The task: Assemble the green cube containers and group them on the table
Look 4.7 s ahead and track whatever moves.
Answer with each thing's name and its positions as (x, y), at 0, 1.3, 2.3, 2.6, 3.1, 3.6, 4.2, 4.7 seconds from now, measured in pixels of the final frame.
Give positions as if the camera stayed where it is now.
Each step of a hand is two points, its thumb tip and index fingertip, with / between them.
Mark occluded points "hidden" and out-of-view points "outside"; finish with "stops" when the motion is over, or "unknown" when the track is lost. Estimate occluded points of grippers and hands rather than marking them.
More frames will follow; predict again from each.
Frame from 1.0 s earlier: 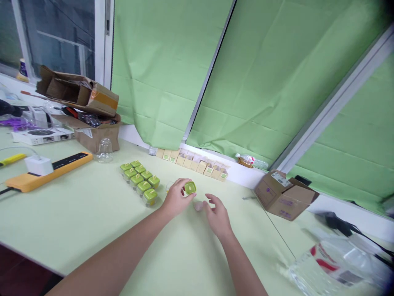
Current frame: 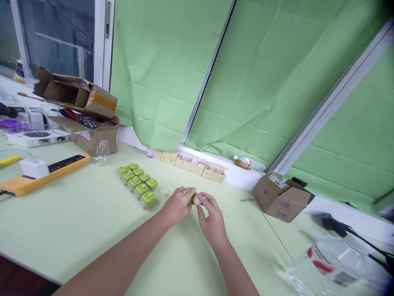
left hand: (188, 202)/(199, 191) (190, 204)/(199, 186) (198, 197)/(203, 195) (198, 196)/(202, 196) (198, 194)/(202, 196) (198, 195)/(203, 195) (198, 193)/(201, 194) (193, 188)/(197, 190)

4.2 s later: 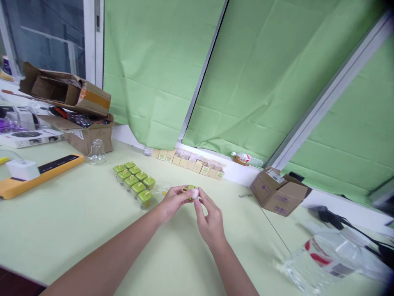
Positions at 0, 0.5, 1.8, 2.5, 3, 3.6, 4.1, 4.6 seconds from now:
green square lid: (191, 190) (191, 195) (199, 196) (197, 205) (197, 207) (193, 210) (228, 210) (258, 218)
small white insert: (195, 194) (194, 202) hidden hidden hidden hidden hidden hidden
clear cube cup: (164, 192) (164, 192) (189, 205) (190, 211) (192, 214) (191, 216) (228, 215) (236, 217)
left hand: (195, 191)/(198, 191) (190, 186)/(195, 188) (193, 217)/(191, 196) (193, 218)/(191, 211) (195, 219)/(193, 212) (196, 218)/(195, 208) (198, 219)/(196, 203) (182, 190)/(186, 187)
right hand: (196, 203)/(198, 188) (195, 199)/(193, 192) (198, 198)/(202, 194) (195, 207)/(201, 208) (196, 208)/(200, 203) (196, 204)/(194, 203) (230, 203)/(229, 206) (234, 195)/(238, 189)

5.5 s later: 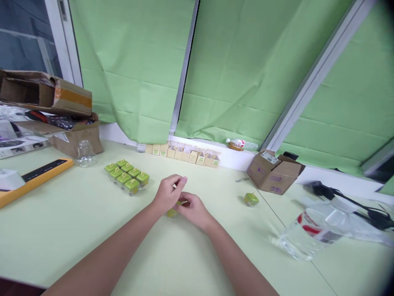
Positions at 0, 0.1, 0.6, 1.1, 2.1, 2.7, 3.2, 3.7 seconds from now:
green square lid: (172, 212) (175, 210) (188, 190) (193, 186) (190, 190) (185, 189) (183, 183) (182, 181)
small white insert: hidden hidden hidden (192, 192) (192, 197) (201, 187) (198, 190) (194, 192)
clear cube cup: (170, 213) (173, 215) (182, 194) (173, 185) hidden (168, 186) stops
left hand: (186, 178)/(186, 186) (183, 179)/(186, 180) (191, 203)/(191, 192) (176, 190)/(174, 179) (186, 200)/(198, 185) (190, 197)/(193, 184) (184, 190)/(187, 176) (176, 186)/(183, 174)
right hand: (174, 206)/(171, 202) (177, 200)/(174, 202) (194, 184)/(193, 187) (190, 189)/(192, 184) (190, 194)/(187, 191) (199, 185)/(199, 186) (194, 188)/(198, 189) (191, 191)/(195, 192)

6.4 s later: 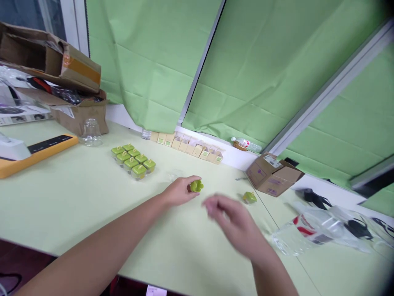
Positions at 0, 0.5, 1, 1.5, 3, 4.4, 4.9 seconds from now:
green square lid: (196, 186) (195, 183) (194, 184) (191, 182) (192, 186) (190, 182) (190, 181)
left hand: (198, 193)/(201, 180) (198, 191)/(199, 178) (198, 192)/(199, 179) (196, 189)/(199, 177) (196, 192)/(201, 186) (193, 190)/(193, 178) (193, 190)/(193, 178)
right hand: (204, 212)/(199, 219) (151, 279)/(154, 280) outside/(127, 289) (197, 179)/(194, 178) (198, 187)/(195, 187) unknown

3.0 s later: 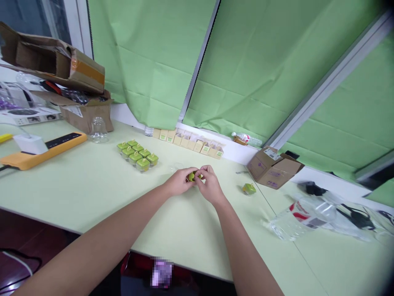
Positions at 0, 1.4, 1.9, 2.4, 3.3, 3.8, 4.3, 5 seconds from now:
left hand: (196, 182)/(201, 176) (194, 181)/(194, 170) (194, 181)/(194, 170) (194, 181)/(193, 170) (194, 182)/(195, 171) (193, 184)/(198, 177) (192, 185)/(199, 178) (196, 177)/(196, 170)

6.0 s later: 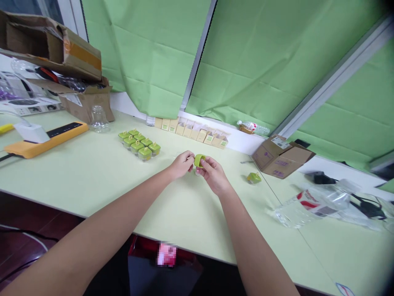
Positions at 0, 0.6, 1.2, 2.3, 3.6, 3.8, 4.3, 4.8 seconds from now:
small white insert: hidden hidden (197, 171) (210, 158) (202, 158) stops
left hand: (194, 159)/(195, 161) (200, 155)/(202, 163) (193, 153)/(192, 162) (197, 154)/(200, 160) (196, 152)/(199, 157) stops
right hand: (201, 161)/(198, 159) (202, 161)/(204, 159) (194, 173)/(192, 167) (206, 160)/(212, 155) (202, 161)/(204, 154) (203, 160)/(205, 153) (202, 161)/(204, 153) (201, 163)/(202, 153)

